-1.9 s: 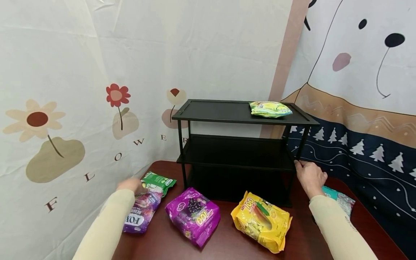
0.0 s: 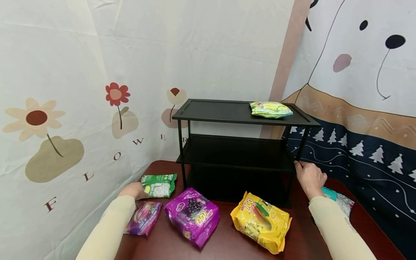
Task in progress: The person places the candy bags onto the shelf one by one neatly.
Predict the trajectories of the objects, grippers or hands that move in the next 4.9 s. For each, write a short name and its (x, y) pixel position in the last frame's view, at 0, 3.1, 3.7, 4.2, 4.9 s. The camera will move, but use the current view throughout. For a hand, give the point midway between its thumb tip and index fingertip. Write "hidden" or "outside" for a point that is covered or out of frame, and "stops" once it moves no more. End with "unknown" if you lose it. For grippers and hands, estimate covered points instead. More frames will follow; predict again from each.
purple Fox's Berries candy bag: (142, 218) hidden (136, 193) (146, 181) (153, 169)

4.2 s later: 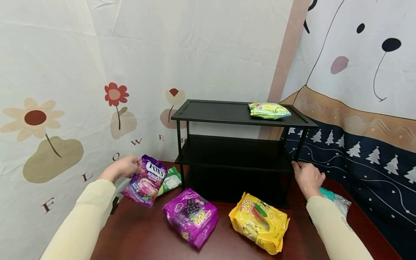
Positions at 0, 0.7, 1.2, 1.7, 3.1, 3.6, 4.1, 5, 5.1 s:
purple Fox's Berries candy bag: (145, 181) (152, 170) (160, 162) (177, 154) (203, 122) (209, 107) (209, 114) stops
left hand: (135, 172) (139, 162) (146, 154) (159, 147) (183, 113) (191, 99) (188, 97) (205, 118) (205, 121)

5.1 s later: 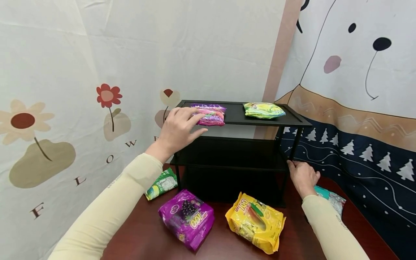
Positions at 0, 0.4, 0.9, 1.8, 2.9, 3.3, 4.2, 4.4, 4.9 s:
purple Fox's Berries candy bag: (206, 114) (206, 114) (208, 113) (212, 110) stops
left hand: (199, 121) (195, 123) (196, 119) (206, 120) (207, 119) (200, 117) (181, 113) (176, 112) (165, 114)

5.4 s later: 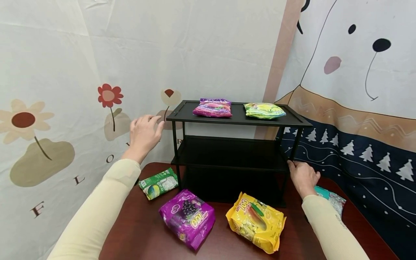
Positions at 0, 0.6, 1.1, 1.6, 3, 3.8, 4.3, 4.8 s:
green Fox's candy bag: (159, 183) (159, 183) (159, 183) (159, 183) (161, 185) (159, 187) (156, 183) (150, 175)
left hand: (156, 119) (146, 138) (135, 156) (133, 175) (149, 192) (141, 193) (134, 185) (132, 172)

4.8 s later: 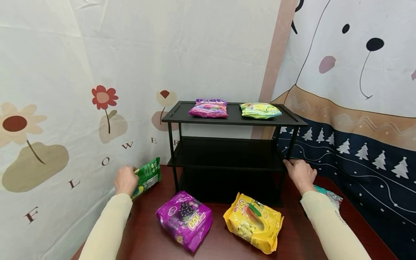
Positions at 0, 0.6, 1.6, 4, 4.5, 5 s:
green Fox's candy bag: (146, 178) (157, 182) (155, 192) hidden (151, 183) (153, 169)
left hand: (128, 174) (144, 189) (136, 186) unknown

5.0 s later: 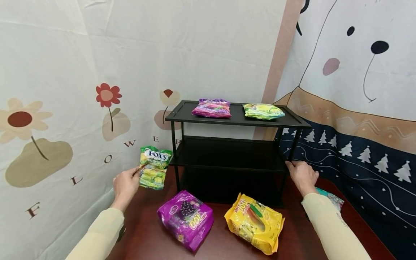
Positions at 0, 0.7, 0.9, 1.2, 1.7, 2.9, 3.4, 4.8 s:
green Fox's candy bag: (155, 168) (147, 157) (147, 155) (153, 155) (170, 159) (208, 153) stops
left hand: (133, 168) (124, 163) (124, 162) (129, 162) (146, 164) (186, 153) (190, 150) (203, 164)

